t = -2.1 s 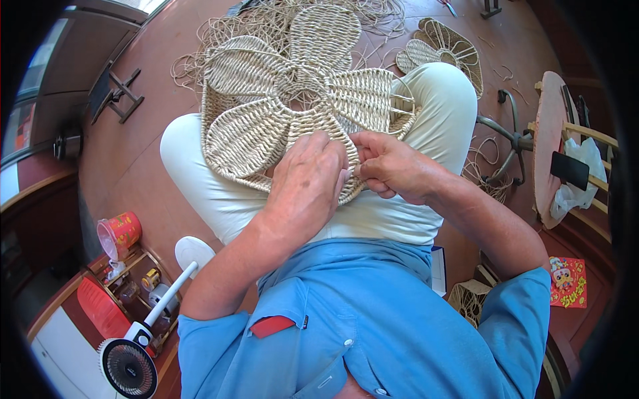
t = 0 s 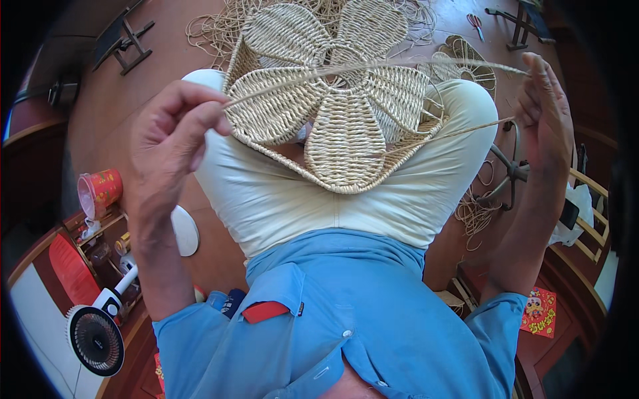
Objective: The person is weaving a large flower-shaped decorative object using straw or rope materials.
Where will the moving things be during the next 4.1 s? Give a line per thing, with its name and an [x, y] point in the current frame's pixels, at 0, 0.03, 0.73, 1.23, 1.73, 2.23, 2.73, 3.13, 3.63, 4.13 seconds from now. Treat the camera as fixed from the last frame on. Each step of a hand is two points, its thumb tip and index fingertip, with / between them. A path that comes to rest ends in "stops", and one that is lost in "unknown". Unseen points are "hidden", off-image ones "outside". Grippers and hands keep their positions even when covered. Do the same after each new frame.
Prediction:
straw rope strand: [384, 64] [383, 64] [492, 129] [486, 131] [487, 142] [491, 142] [485, 142] stops
left hand: [216, 106]/[223, 105] [227, 104]/[234, 104] [334, 177]/[334, 154] [336, 202]/[338, 159] [336, 205]/[337, 171] [339, 202]/[338, 170] [307, 173]/[308, 148] [318, 166]/[335, 146] [313, 171]/[328, 141] [316, 170]/[333, 138]
right hand: [526, 63]/[510, 58] [525, 64]/[511, 57] [406, 142]/[401, 129] [387, 163]/[391, 155] [378, 170]/[384, 163] [379, 184]/[374, 171] [360, 167]/[365, 164] [352, 167]/[356, 163] [358, 176]/[340, 165] [355, 185]/[339, 171]

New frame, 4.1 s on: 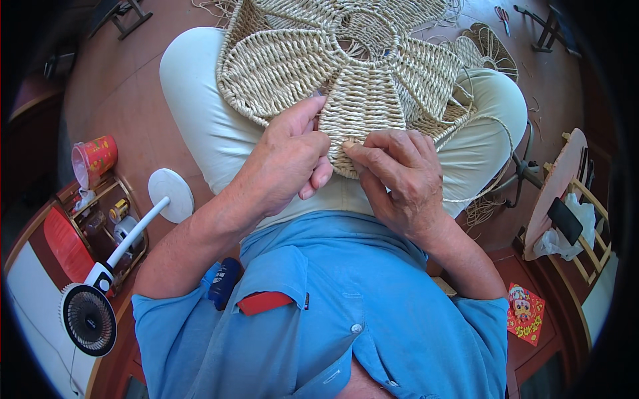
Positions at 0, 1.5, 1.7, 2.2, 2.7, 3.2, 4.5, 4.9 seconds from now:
straw rope strand: [511, 145] [511, 148] [512, 150] [525, 156] [399, 102] [198, 141] [189, 87] [258, 26]
left hand: [326, 146]/[348, 112] [321, 127]/[329, 101] [319, 126]/[327, 101] [316, 133]/[325, 106] [345, 151]/[343, 154] [97, 133]/[104, 122] [305, 143]/[310, 118] [303, 140]/[304, 132]
right hand: [367, 167]/[352, 150] [356, 153]/[357, 141] [357, 148]/[360, 142] [358, 145]/[362, 141] [445, 77]/[415, 50] [446, 110]/[443, 100] [336, 137]/[342, 132] [360, 142]/[352, 130]

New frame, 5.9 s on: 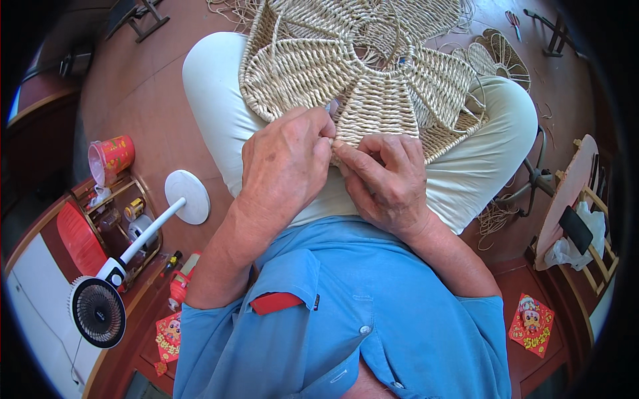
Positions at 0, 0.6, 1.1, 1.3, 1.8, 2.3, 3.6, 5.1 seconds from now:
straw rope strand: [277, 30] [274, 22] [307, 43] [307, 44] [305, 49] [308, 49] [310, 46] [309, 52]
left hand: [321, 143]/[320, 134] [317, 176]/[323, 124] [324, 153]/[332, 119] [327, 141]/[331, 124] [334, 147]/[333, 130] [342, 149]/[344, 123] [345, 150]/[344, 113] [347, 149]/[351, 113]
right hand: [353, 167]/[340, 145] [350, 172]/[340, 144] [363, 170]/[357, 147] [366, 175]/[360, 150] [369, 181]/[360, 156] [369, 182]/[357, 155] [370, 178]/[363, 153] [366, 163]/[370, 156]

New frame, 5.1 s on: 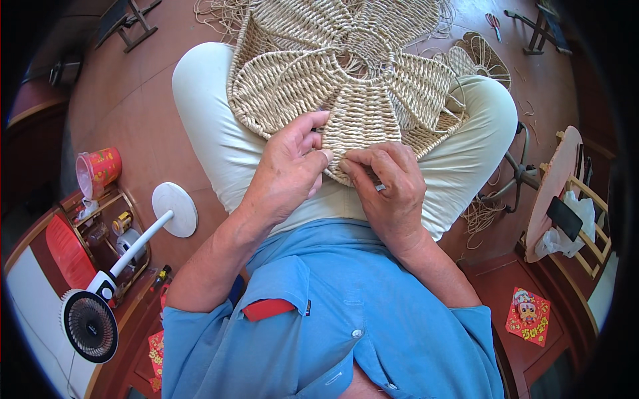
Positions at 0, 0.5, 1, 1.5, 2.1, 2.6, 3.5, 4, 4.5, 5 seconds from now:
large woven flower-shaped basket: [349, 80] [348, 79] [348, 79] [349, 77] [348, 77] [363, 69] [359, 77] stops
straw rope strand: [295, 60] [293, 60] [293, 61] [296, 56] [383, 162] [389, 157] [199, 178] [302, 224] [309, 238] [306, 237]
left hand: [333, 153]/[336, 118] [334, 153]/[338, 119] [333, 153]/[337, 119] [330, 150]/[331, 119] [332, 150]/[333, 111] [196, 139]/[209, 162] [79, 121]/[84, 98] [318, 151]/[318, 144] [337, 154]/[342, 147] [338, 166]/[357, 148]
right hand: [351, 165]/[355, 158] [350, 164]/[355, 155] [348, 162]/[356, 159] [350, 162]/[343, 151] [430, 178]/[434, 170] [541, 165]/[532, 149] [378, 171]/[378, 154] [374, 174]/[372, 153] [373, 181]/[370, 159] [372, 179]/[372, 158]

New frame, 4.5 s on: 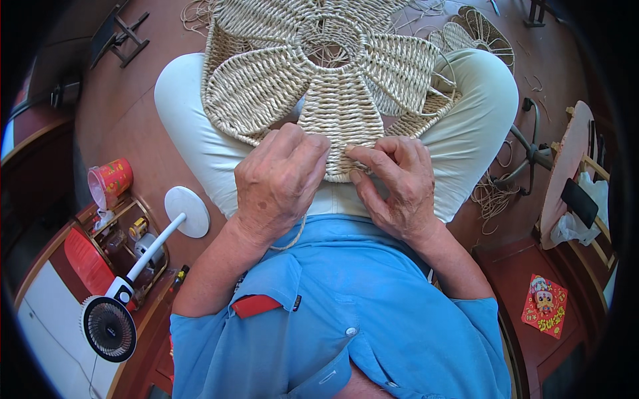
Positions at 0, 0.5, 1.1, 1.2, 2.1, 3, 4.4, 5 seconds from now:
large woven flower-shaped basket: [327, 72] [329, 70] [329, 69] [330, 69] [328, 69] [328, 69] [327, 52] [333, 66]
straw rope strand: [296, 237] [292, 237] [242, 189] [242, 188] [243, 186] [243, 189] [323, 251] [470, 136]
left hand: [319, 151]/[322, 143] [321, 163]/[337, 143] [329, 146]/[339, 135] [328, 146]/[337, 135] [340, 152]/[345, 142] [343, 145]/[349, 138] [391, 115]/[388, 108] [228, 78]/[240, 72]
right hand: [361, 174]/[354, 152] [360, 173]/[356, 151] [376, 151]/[352, 131] [373, 149]/[347, 136] [370, 143]/[357, 136] [370, 148]/[363, 127] [392, 146]/[383, 107] [551, 117]/[540, 119]

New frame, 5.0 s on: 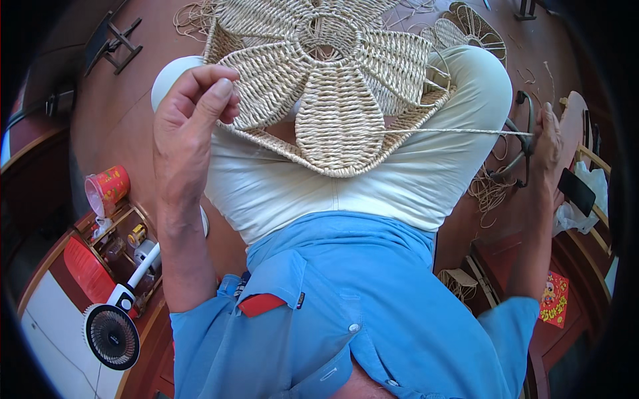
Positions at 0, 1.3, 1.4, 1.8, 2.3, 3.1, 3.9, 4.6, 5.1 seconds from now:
straw rope strand: [464, 131] [472, 133] [471, 133] [472, 133] [473, 133] [472, 151] [468, 151] [468, 137] [469, 138]
left hand: [224, 81]/[236, 75] [293, 150]/[285, 148] [296, 147]/[293, 141] [343, 167]/[369, 141] [344, 142]/[356, 125] [356, 138]/[363, 130] [353, 144]/[370, 129] [360, 140]/[365, 128] [361, 133]/[371, 127]
right hand: [544, 108]/[533, 110] [394, 136]/[412, 137] [395, 137]/[412, 140] [396, 131]/[410, 136] [393, 131]/[397, 120] [404, 149]/[405, 141] [391, 139]/[389, 128] [382, 136]/[376, 132] [386, 139]/[377, 136]

